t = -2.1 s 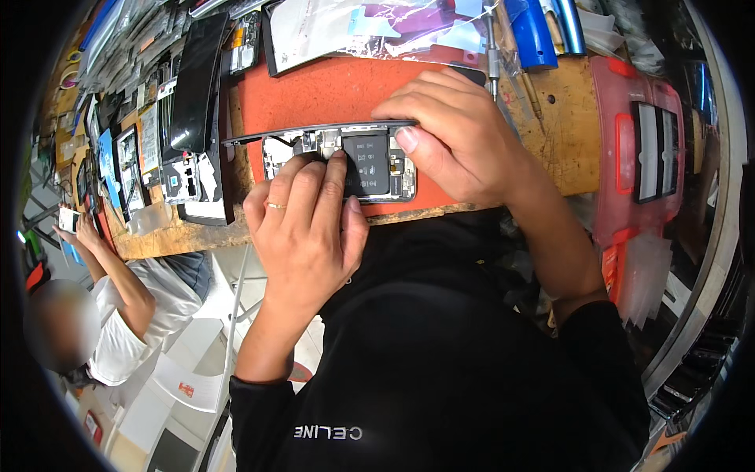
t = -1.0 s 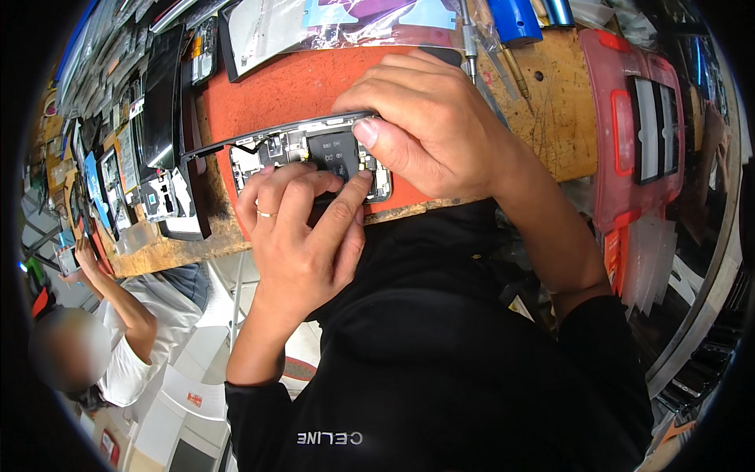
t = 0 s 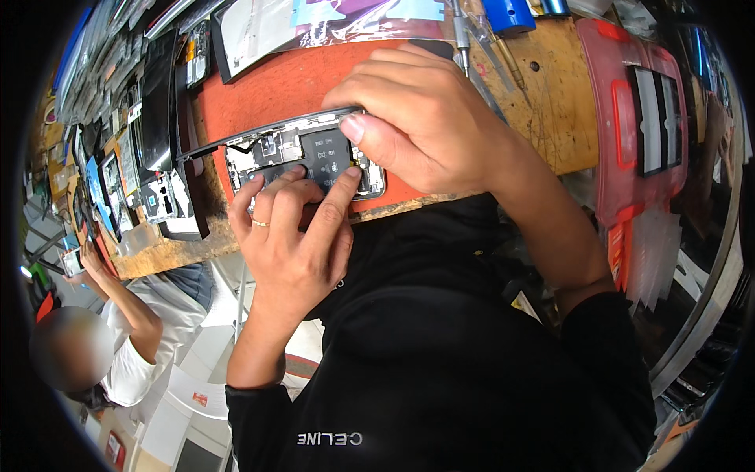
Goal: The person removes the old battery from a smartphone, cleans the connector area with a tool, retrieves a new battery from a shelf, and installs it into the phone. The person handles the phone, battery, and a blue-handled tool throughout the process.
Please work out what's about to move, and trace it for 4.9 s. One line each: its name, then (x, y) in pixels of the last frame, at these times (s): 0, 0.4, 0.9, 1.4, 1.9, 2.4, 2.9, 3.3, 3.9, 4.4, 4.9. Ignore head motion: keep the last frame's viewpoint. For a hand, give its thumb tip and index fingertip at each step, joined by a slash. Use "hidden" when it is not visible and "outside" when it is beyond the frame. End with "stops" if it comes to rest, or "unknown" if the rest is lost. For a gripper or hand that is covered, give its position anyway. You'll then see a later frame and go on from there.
opened smartphone with hinged screen: (304, 159) (306, 159) (305, 159) (304, 158) (306, 157) (309, 159) (323, 150) (319, 148) (311, 151) (304, 156) (304, 150)
left hand: (336, 215)/(351, 173) (331, 215)/(342, 174) (335, 189)/(349, 159) (332, 170)/(339, 156) (325, 182)/(346, 154) (291, 168)/(306, 149) (339, 174)/(333, 150) (340, 190)/(335, 146) (251, 155)/(270, 129) (194, 183)/(186, 169) (324, 186)/(324, 170)
right hand: (351, 126)/(344, 110) (346, 126)/(340, 107) (351, 124)/(345, 110) (351, 119)/(346, 107) (343, 120)/(341, 104) (349, 118)/(346, 105) (397, 160)/(389, 146) (382, 161)/(384, 154) (385, 157)/(386, 146) (374, 100)/(371, 73) (351, 105)/(357, 90)

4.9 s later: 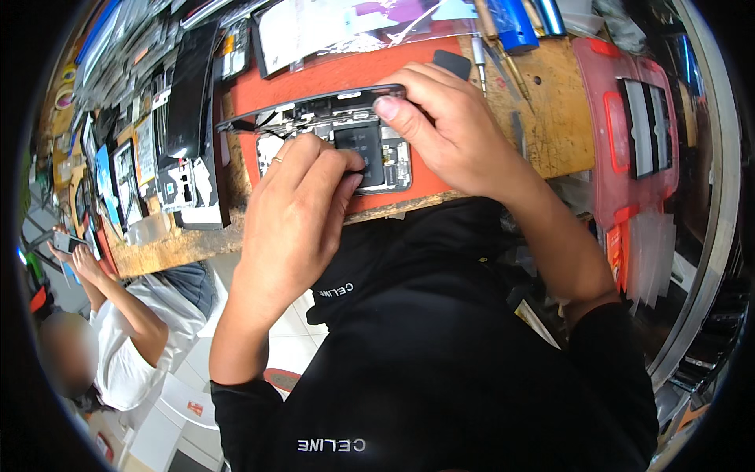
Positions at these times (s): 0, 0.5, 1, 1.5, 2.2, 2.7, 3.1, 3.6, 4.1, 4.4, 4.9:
left hand: (352, 182)/(353, 166) (365, 204)/(360, 165) (368, 212)/(370, 176) (344, 207)/(331, 161) (333, 200)/(331, 156) (358, 200)/(339, 151) (371, 205)/(338, 155) (335, 211)/(324, 166) (360, 187)/(365, 160) (366, 178)/(372, 165) (291, 162)/(294, 139)
right hand: (382, 108)/(385, 96) (376, 113)/(377, 98) (380, 113)/(379, 97) (385, 116)/(379, 99) (389, 116)/(382, 102) (385, 121)/(379, 107) (390, 121)/(379, 107) (386, 122)/(378, 107) (379, 119)/(375, 106) (374, 117)/(373, 106) (371, 116)/(371, 103)

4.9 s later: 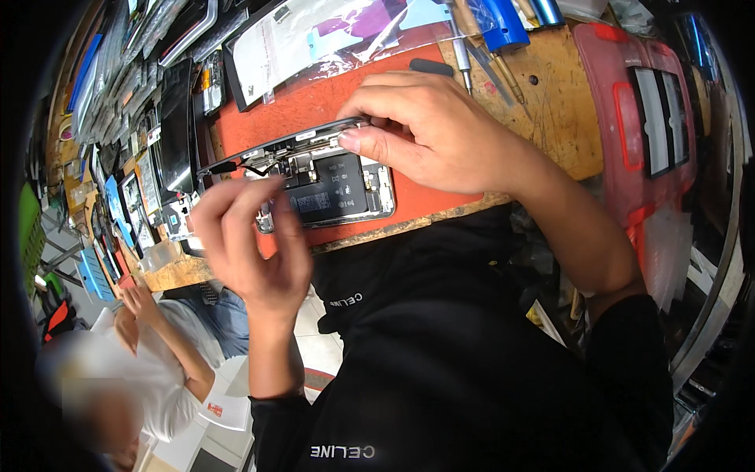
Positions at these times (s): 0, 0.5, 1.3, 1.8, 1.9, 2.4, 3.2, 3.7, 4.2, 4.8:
metal pry blade with taped handle: hidden hidden (475, 161) (475, 161) (475, 161) (475, 161) (475, 161) (509, 160) (553, 192) (419, 250)
left hand: (277, 192)/(274, 174) (259, 167)/(220, 136) (254, 177)/(245, 162) (260, 165)/(255, 157) (261, 164)/(255, 156) (259, 161)/(253, 151) (260, 160)/(252, 146) (242, 169)/(220, 155) (323, 191)/(307, 167) (354, 191)/(338, 156)
right hand: (350, 140)/(351, 123) (418, 182)/(416, 169) (398, 189)/(395, 183) (400, 181)/(409, 182) (404, 183)/(413, 183) (408, 190)/(411, 184) (400, 181)/(397, 174) (520, 160)/(529, 148) (555, 196)/(563, 184) (401, 220)/(397, 208)

